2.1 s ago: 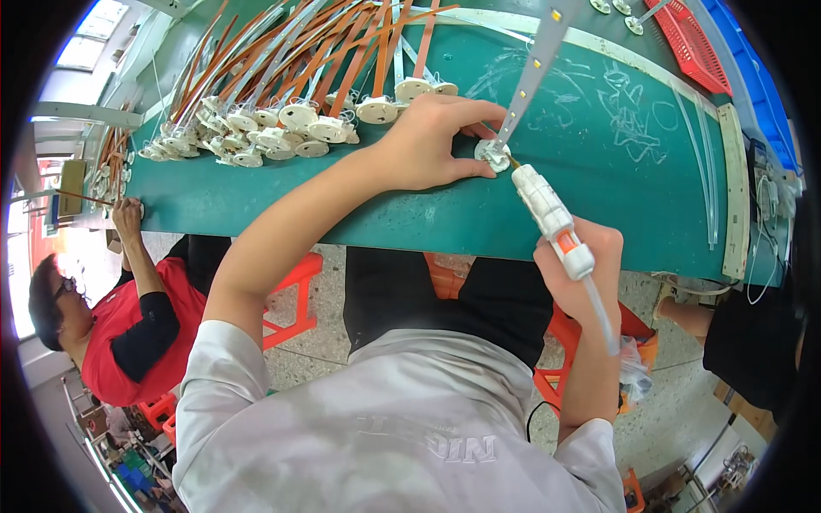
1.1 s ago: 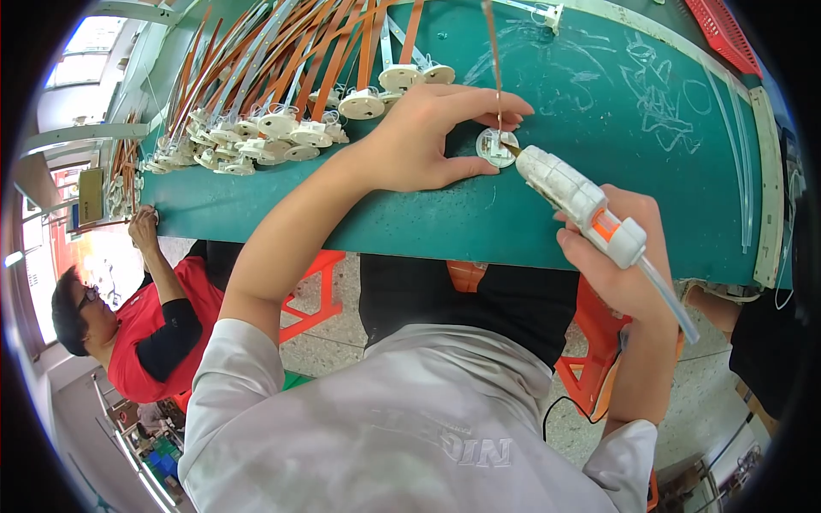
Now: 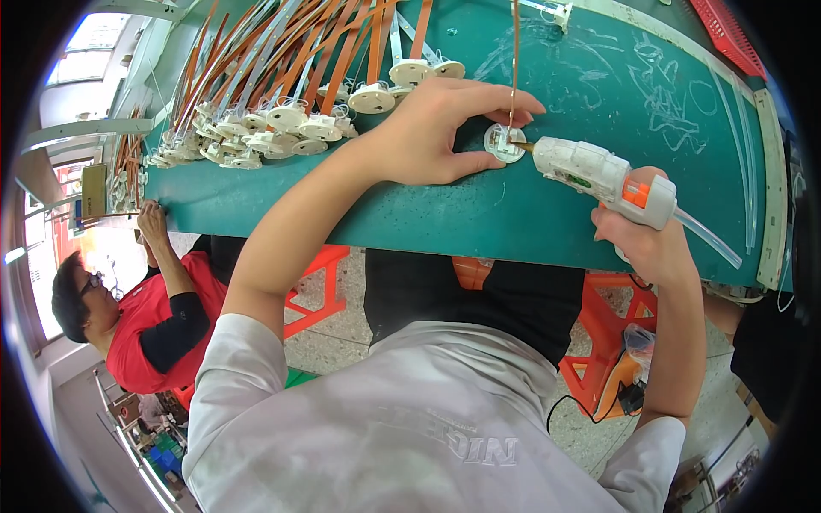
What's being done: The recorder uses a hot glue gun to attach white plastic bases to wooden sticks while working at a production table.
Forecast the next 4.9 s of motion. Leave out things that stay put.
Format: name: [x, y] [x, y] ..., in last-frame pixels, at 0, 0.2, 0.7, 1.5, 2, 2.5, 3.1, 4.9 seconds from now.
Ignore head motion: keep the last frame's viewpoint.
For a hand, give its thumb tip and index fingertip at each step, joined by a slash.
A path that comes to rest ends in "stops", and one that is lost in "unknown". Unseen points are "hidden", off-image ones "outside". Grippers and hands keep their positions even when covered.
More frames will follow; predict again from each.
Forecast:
long strip with round white base: [514, 77] [517, 78] [511, 75] [505, 69] [496, 70] [492, 68] [499, 71] [629, 74]
left hand: [499, 163]/[542, 112] [499, 164]/[542, 113] [497, 164]/[542, 114] [497, 164]/[540, 112] [495, 164]/[537, 113] [495, 163]/[536, 112] [492, 157]/[532, 111] [547, 170]/[571, 102]
right hand: [602, 219]/[613, 189] [599, 223]/[611, 196] [603, 221]/[616, 190] [599, 218]/[613, 185] [593, 215]/[607, 189] [593, 215]/[607, 187] [595, 221]/[607, 194] [576, 164]/[593, 132]

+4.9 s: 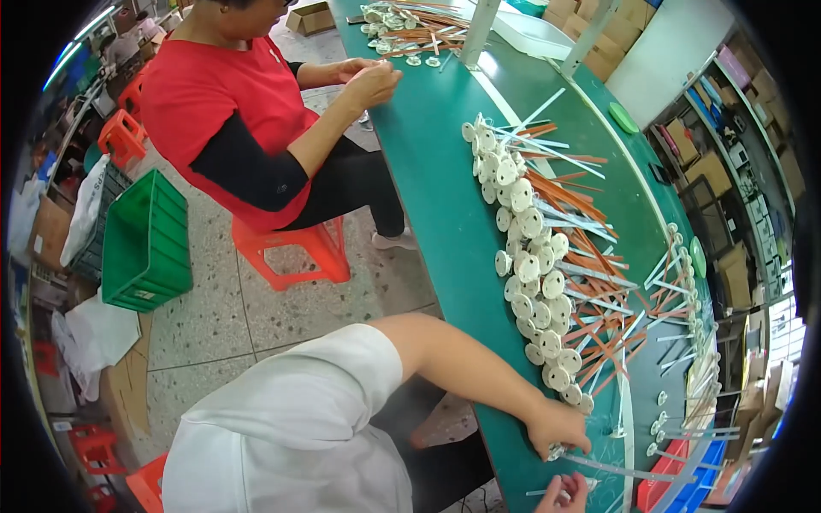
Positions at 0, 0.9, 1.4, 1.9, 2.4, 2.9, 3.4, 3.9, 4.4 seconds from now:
long strip with round white base: [609, 468] [665, 482] [691, 421] [690, 413] stops
long strip with round white base: [620, 404] [620, 404] [620, 404] [620, 382] [626, 511] [603, 473] [612, 463] [613, 463] [611, 471]
left hand: [541, 459]/[583, 452] [549, 468]/[585, 451] [542, 465]/[555, 456] [548, 461]/[565, 455] [555, 456]/[577, 449] [560, 448]/[588, 444] stops
right hand: [564, 476]/[579, 472] [648, 461]/[648, 464] [665, 413]/[665, 418] [625, 410]/[634, 408] outside [581, 456]/[590, 450] [585, 452]/[592, 447] [583, 450]/[587, 449] [577, 454]/[582, 451]

